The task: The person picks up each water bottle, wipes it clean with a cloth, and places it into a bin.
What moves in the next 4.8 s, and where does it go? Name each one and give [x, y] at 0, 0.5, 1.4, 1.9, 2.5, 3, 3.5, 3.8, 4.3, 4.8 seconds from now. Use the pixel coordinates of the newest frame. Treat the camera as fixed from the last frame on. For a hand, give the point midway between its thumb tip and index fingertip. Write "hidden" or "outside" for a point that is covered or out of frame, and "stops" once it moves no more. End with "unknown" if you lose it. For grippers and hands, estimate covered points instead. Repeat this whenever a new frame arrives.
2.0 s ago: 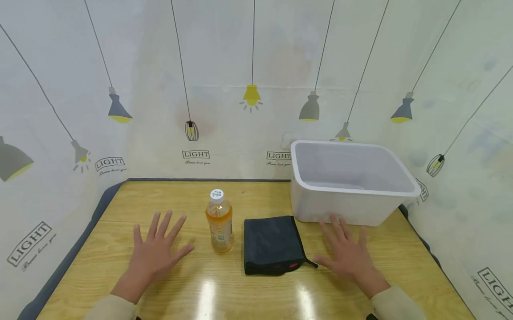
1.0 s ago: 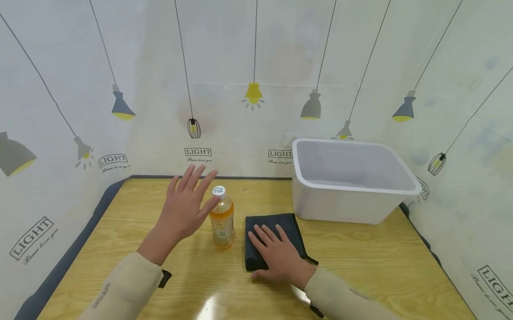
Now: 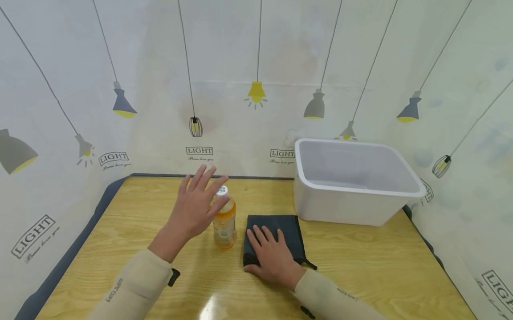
orange drink bottle with white cap: [224, 220] [225, 220] [229, 219] [242, 218] stops
dark folded cloth with pink inside: [275, 241] [274, 240] [270, 230] [261, 212] [253, 207] [254, 213] [271, 223] [273, 222] [257, 226] [254, 213]
left hand: [230, 186] [230, 188] [233, 189] [247, 187] stops
right hand: [246, 245] [246, 242] [256, 215] [257, 200] [249, 192] [252, 199] [254, 223] [254, 226] [253, 211] [250, 192]

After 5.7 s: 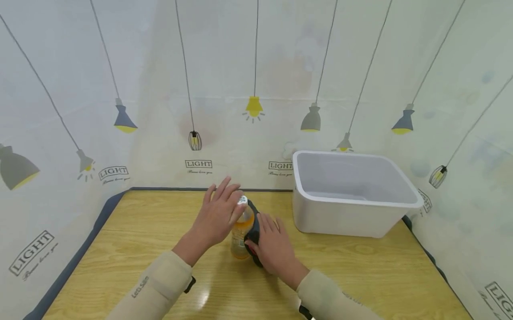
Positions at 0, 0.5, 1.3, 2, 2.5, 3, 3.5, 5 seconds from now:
dark folded cloth with pink inside: [255, 234] [273, 235] [255, 228] [253, 221] [271, 234] [271, 232] [257, 234] [252, 226]
right hand: [253, 223] [253, 238] [252, 208] [252, 209] [253, 233] [253, 232] [255, 220] [250, 210]

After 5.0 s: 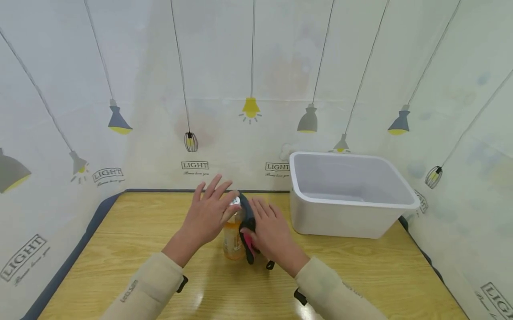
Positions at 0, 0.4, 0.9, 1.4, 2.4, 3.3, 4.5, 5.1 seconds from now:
dark folded cloth with pink inside: [248, 228] [254, 237] [267, 234] [249, 234] [246, 223] [266, 235] [250, 233] [245, 223]
right hand: [247, 212] [246, 229] [247, 236] [244, 218] [244, 207] [247, 239] [246, 217] [243, 206]

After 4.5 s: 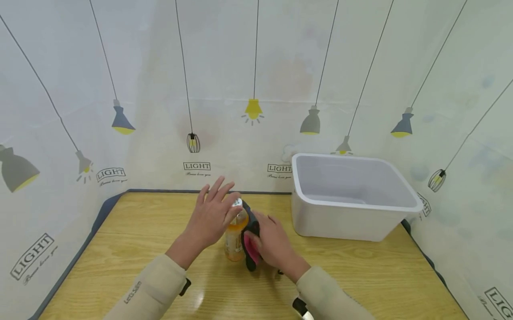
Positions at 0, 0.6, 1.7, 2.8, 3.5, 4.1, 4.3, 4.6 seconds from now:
dark folded cloth with pink inside: [252, 235] [247, 225] [250, 240] [269, 237] [259, 239] [252, 238] [251, 234] [249, 228]
right hand: [248, 218] [245, 207] [248, 229] [252, 236] [253, 228] [250, 221] [250, 216] [249, 207]

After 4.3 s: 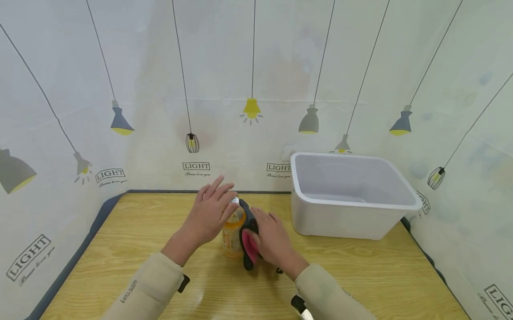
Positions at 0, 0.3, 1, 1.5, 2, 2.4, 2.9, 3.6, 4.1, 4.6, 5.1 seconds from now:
dark folded cloth with pink inside: [250, 234] [248, 228] [244, 223] [248, 232] [266, 238] [265, 238] [249, 237] [245, 225] [245, 224] [249, 234] [265, 237]
right hand: [249, 216] [248, 207] [244, 207] [247, 218] [247, 238] [248, 237] [247, 219] [243, 205] [244, 206] [247, 219] [247, 235]

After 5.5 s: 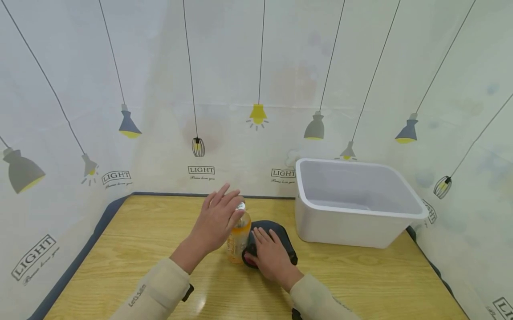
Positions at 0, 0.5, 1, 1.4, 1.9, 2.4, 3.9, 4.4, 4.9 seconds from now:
dark folded cloth with pink inside: [269, 243] [254, 242] [250, 231] [249, 228] [252, 235] [269, 241] [269, 243] [261, 245] [255, 240]
right hand: [250, 240] [252, 223] [249, 210] [248, 211] [252, 219] [250, 240] [256, 233] [255, 231] [254, 219]

